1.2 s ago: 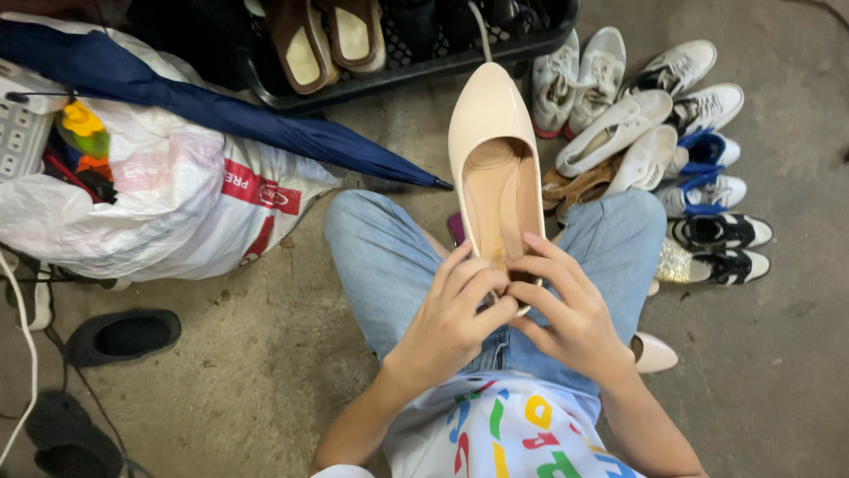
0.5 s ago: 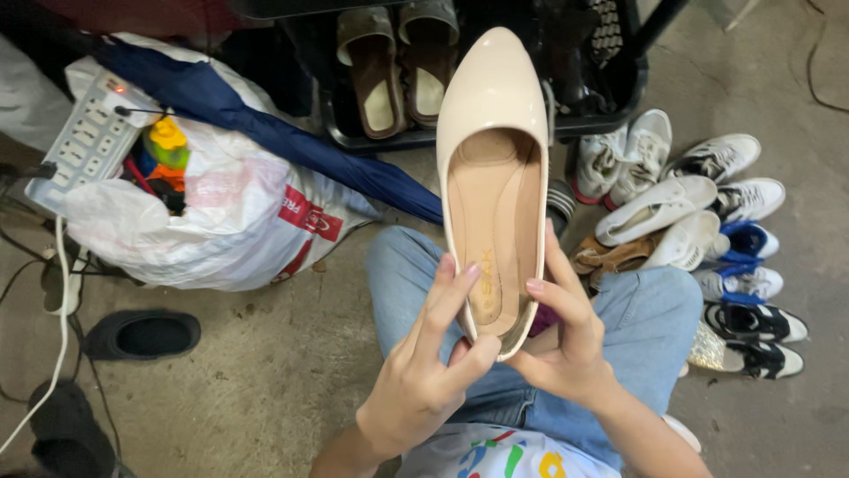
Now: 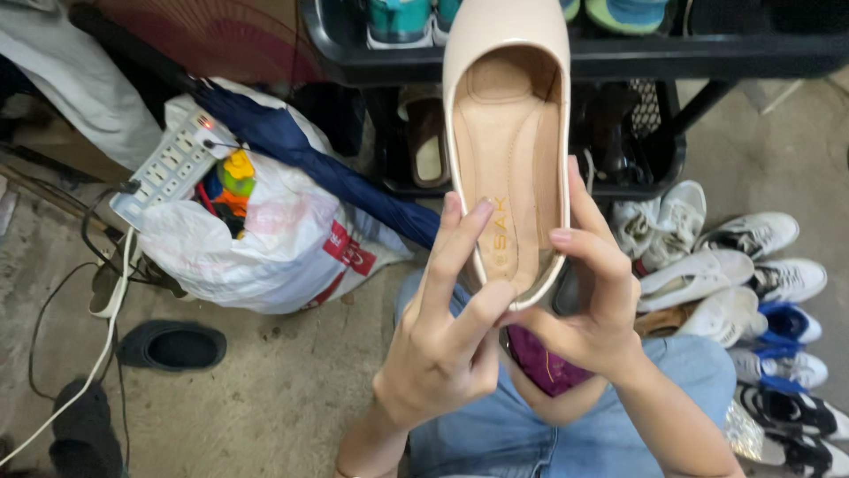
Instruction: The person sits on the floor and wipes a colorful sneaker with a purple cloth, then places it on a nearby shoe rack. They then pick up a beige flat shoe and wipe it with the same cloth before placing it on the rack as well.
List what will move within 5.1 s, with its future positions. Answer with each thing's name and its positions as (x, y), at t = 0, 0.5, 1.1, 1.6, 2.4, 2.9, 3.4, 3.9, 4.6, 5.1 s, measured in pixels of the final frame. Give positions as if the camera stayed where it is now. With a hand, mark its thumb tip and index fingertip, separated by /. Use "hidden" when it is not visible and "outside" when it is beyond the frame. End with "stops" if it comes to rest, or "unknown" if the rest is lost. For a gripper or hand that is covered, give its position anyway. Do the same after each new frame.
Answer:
beige pointed flat shoe: (507, 139) outside outside outside hidden hidden hidden outside outside outside
left hand: (498, 301)/(508, 285) (463, 61)/outside (446, 13)/outside outside outside outside outside outside outside outside
right hand: (496, 305)/(558, 228) (453, 57)/outside outside outside outside unknown

